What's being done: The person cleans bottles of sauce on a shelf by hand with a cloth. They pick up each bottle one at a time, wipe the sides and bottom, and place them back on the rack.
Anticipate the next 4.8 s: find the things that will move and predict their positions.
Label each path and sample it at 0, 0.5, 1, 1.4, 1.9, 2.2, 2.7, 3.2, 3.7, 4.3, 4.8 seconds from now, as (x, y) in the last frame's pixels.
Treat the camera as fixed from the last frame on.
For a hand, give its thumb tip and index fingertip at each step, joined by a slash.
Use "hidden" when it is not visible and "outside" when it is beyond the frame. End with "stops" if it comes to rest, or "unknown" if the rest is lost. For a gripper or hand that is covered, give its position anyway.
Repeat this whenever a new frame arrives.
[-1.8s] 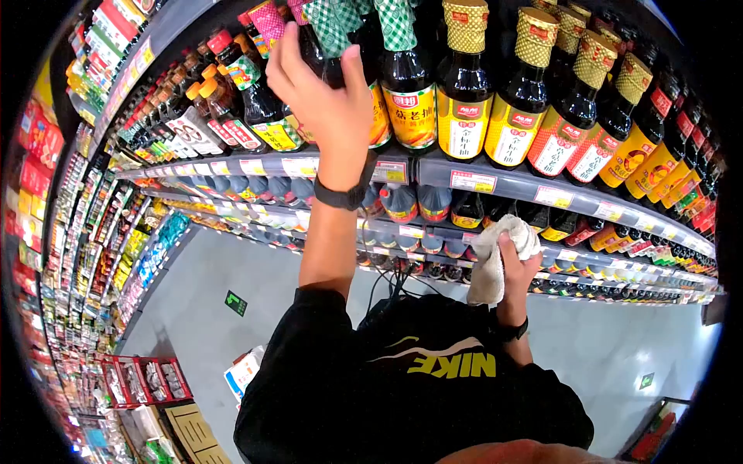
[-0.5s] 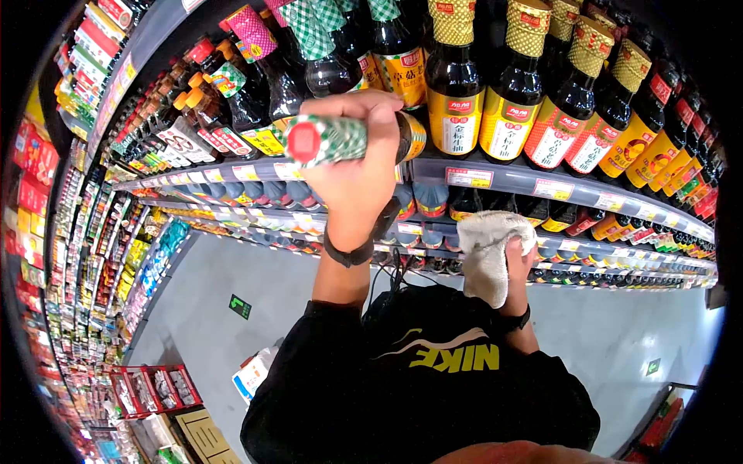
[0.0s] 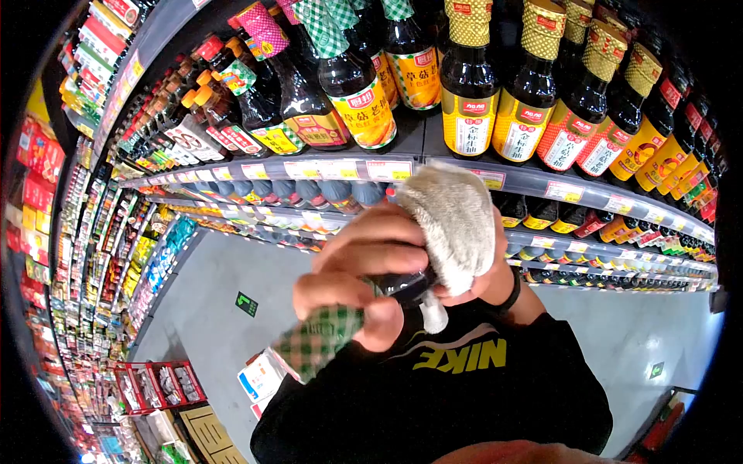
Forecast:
white cloth: (450, 223) (503, 208) (436, 233) (335, 259) (252, 285) (263, 289) (336, 294) (291, 300) (314, 267) (448, 267) (490, 306)
sauce bottle with green checkered neck: (389, 284) (421, 277) (321, 293) (230, 303) (206, 310) (200, 308) (214, 288) (198, 300) (242, 287) (336, 256) (402, 312)
left hand: (390, 316)/(361, 287) (397, 376)/(372, 348) (294, 384)/(284, 352) (186, 348)/(183, 331) (185, 318)/(190, 307) (172, 332)/(172, 321) (170, 293)/(191, 268) (162, 316)/(170, 296) (219, 292)/(221, 280) (264, 276)/(279, 251) (325, 362)/(326, 314)
right hand: (427, 292)/(434, 199) (541, 181)/(484, 152) (434, 191)/(423, 181) (344, 253)/(322, 207) (243, 327)/(237, 277) (271, 284)/(262, 245) (338, 307)/(331, 257) (288, 253)/(288, 240) (302, 283)/(308, 248) (470, 226)/(464, 194) (511, 290)/(478, 222)

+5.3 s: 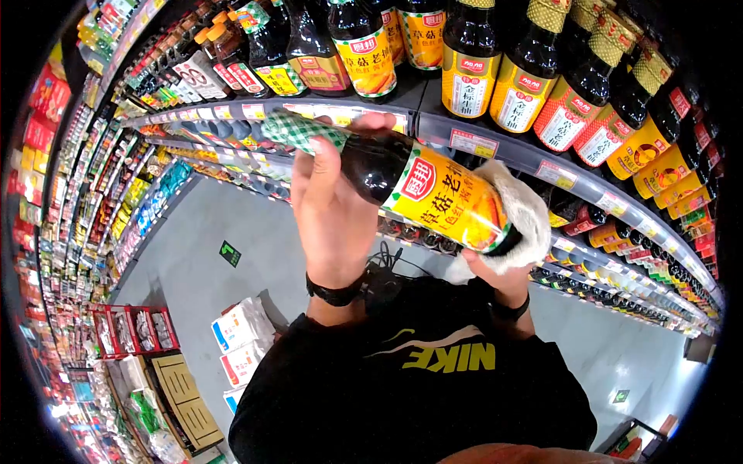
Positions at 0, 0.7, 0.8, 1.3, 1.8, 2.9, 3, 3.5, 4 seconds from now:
white cloth: (522, 220) (480, 196) (482, 189) (467, 179) (470, 170) (460, 195) (464, 193) (500, 180) (517, 207)
sauce bottle with green checkered neck: (406, 180) (355, 59) (359, 47) (395, 27) (402, 16) (414, 26) (416, 25) (412, 50) (412, 50)
gold-capped sauce bottle with yellow label: (470, 58) (470, 58) (470, 58) (470, 58) (470, 58) (470, 58) (470, 58) (470, 58) (454, 55)
left hand: (315, 133)/(345, 108) (320, 20)/outside (337, 4)/outside outside outside (416, 42)/(411, 5) (418, 42)/(411, 5) (486, 42)/outside (484, 50)/(446, 10)
right hand: (462, 246)/(485, 183) (469, 185)/(490, 175) (473, 177)/(492, 169) (450, 177)/(472, 166) (451, 164)/(474, 154) (453, 189)/(474, 182) (454, 185)/(477, 178) (480, 172)/(504, 160) (499, 201)/(517, 185)

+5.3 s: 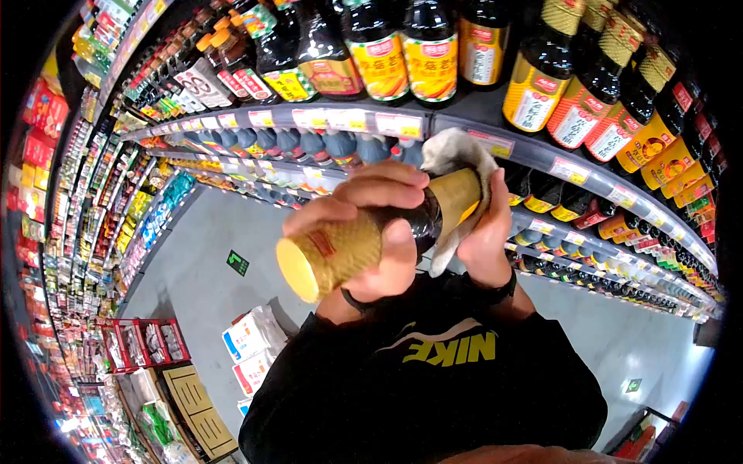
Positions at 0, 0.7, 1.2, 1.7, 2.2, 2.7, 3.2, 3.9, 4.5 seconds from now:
white cloth: (459, 162) (334, 251) (295, 222) (337, 301) (398, 254) (485, 254) (571, 300) (539, 230) (533, 191)
gold-capped sauce bottle with yellow label: (401, 223) (234, 263) (223, 281) (210, 282) (289, 310) (376, 275) (524, 237) (533, 180) (490, 50)
left hand: (414, 232)/(339, 196) (214, 276)/(186, 245) (199, 306)/(174, 275) (163, 305)/(158, 264) (276, 358)/(265, 332) (360, 323)/(359, 285) (531, 247)/(505, 180) (561, 214)/(520, 129) (503, 41)/(488, 6)
right hand: (504, 166)/(462, 140) (334, 277)/(336, 241) (318, 233)/(292, 199) (365, 289)/(362, 234) (418, 265)/(394, 238) (489, 262)/(481, 213) (614, 276)/(591, 230) (553, 213)/(547, 198) (543, 179)/(538, 170)

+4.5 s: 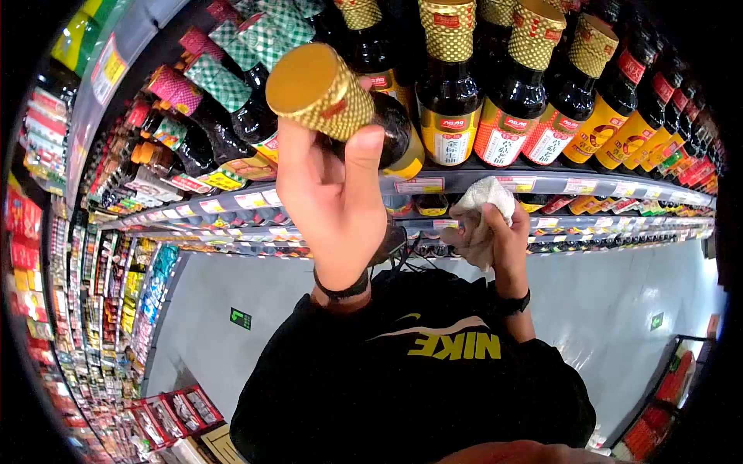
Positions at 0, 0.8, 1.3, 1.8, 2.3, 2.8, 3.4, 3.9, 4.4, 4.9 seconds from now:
white cloth: (478, 218) (483, 207) (483, 208) (491, 214) (515, 242) (541, 277) (525, 304) (473, 335) (306, 321) (342, 366)
gold-capped sauce bottle with yellow label: (371, 128) (372, 98) (364, 84) (370, 98) stops
gold-capped sauce bottle with yellow label: (448, 95) (448, 95) (448, 95) (448, 95) (448, 95) (442, 101) (430, 144) (369, 291) (273, 375) (268, 379)
left hand: (375, 126)/(347, 86) (392, 69)/(341, 37) (391, 64)/(353, 27) (418, 87)/(394, 30) (480, 102)/(425, 37) (495, 66)/(436, 43) (481, 137)/(472, 141) (345, 349)/(324, 336) (228, 419)/(212, 394) (191, 397)/(194, 381)
right hand: (486, 204)/(480, 193) (493, 195)/(489, 184) (493, 197)/(489, 183) (500, 205)/(497, 188) (523, 233)/(518, 217) (553, 267)/(548, 252) (573, 282)/(535, 269) (463, 354)/(467, 311) (367, 363)/(316, 324) (371, 386)/(341, 360)

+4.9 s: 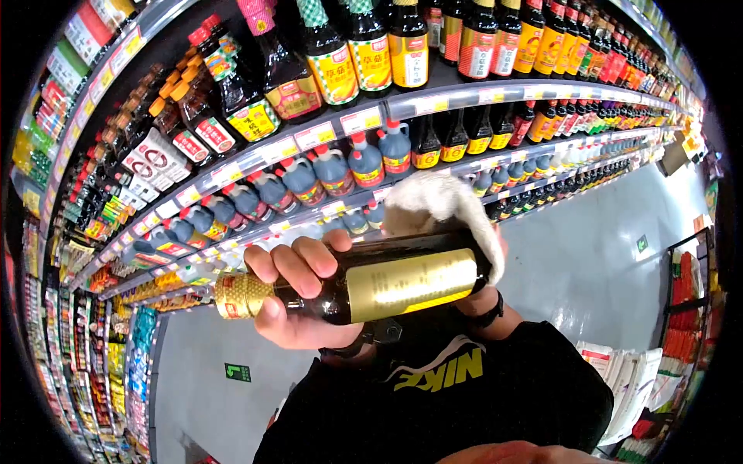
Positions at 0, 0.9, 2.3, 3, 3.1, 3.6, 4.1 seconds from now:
white cloth: (447, 206) (511, 163) (507, 130) (485, 100) (487, 96) (502, 96) (508, 99)
gold-capped sauce bottle with yellow label: (360, 282) (465, 206) (483, 69) (489, 20) (482, 15) (460, 17) (455, 4)
left hand: (263, 311)/(268, 279) (412, 211)/(410, 180) (486, 66)/(450, 28) (506, 17)/outside (500, 9)/outside (474, 6)/outside outside
right hand: (483, 208)/(445, 198) (554, 169)/(514, 151) (516, 101)/(489, 98) (480, 90)/(475, 88) (483, 88)/(480, 87) (502, 90)/(497, 88) (509, 95)/(505, 92)

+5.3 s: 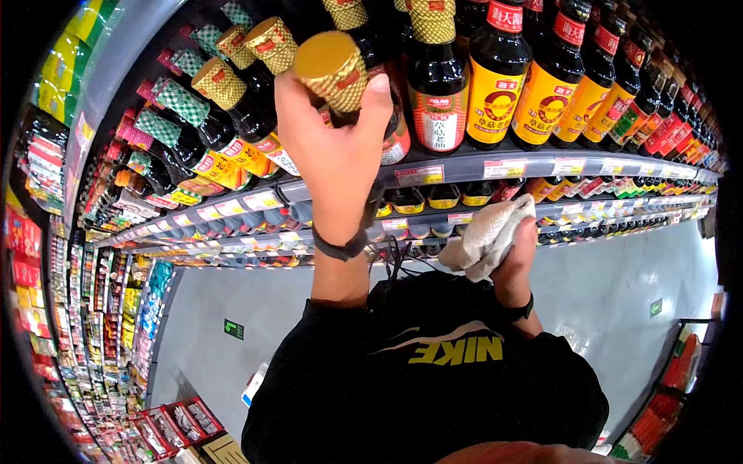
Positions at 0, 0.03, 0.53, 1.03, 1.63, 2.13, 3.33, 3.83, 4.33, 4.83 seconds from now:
white cloth: (488, 238) (490, 239) (487, 269) (498, 274) (346, 366) (381, 348) (475, 219) (474, 216) (478, 224) (488, 236)
gold-capped sauce bottle with red label: (366, 110) (364, 115) (354, 213) (360, 277) (294, 357) (283, 362) (364, 151) (369, 113) (379, 98) (392, 93)
left hand: (379, 76)/(333, 65) (383, 79)/(333, 67) (377, 238)/(306, 228) (331, 267)/(333, 264) (254, 360)/(257, 344) (241, 376)/(238, 350) (342, 131)/(273, 116) (364, 65)/(336, 53) (391, 40)/(316, 1) (401, 49)/(341, 7)
right hand: (521, 218)/(492, 203) (531, 216)/(495, 201) (501, 227)/(493, 250) (531, 287)/(513, 249) (349, 339)/(341, 327) (386, 307)/(370, 293) (492, 193)/(480, 185) (492, 190)/(478, 184) (496, 198)/(482, 193) (510, 208)/(497, 202)

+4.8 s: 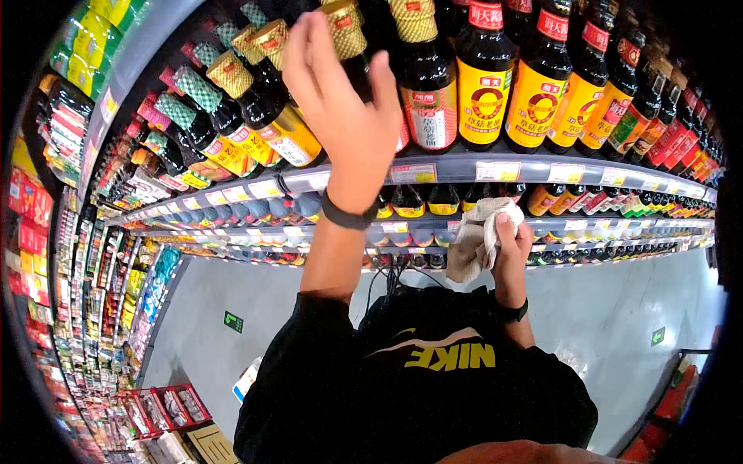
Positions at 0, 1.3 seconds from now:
gold-capped sauce bottle with red label: (426, 79) (427, 109)
left hand: (381, 46)/(322, 10) (468, 87)/(428, 49)
right hand: (502, 211)/(490, 205) (504, 226)/(491, 220)

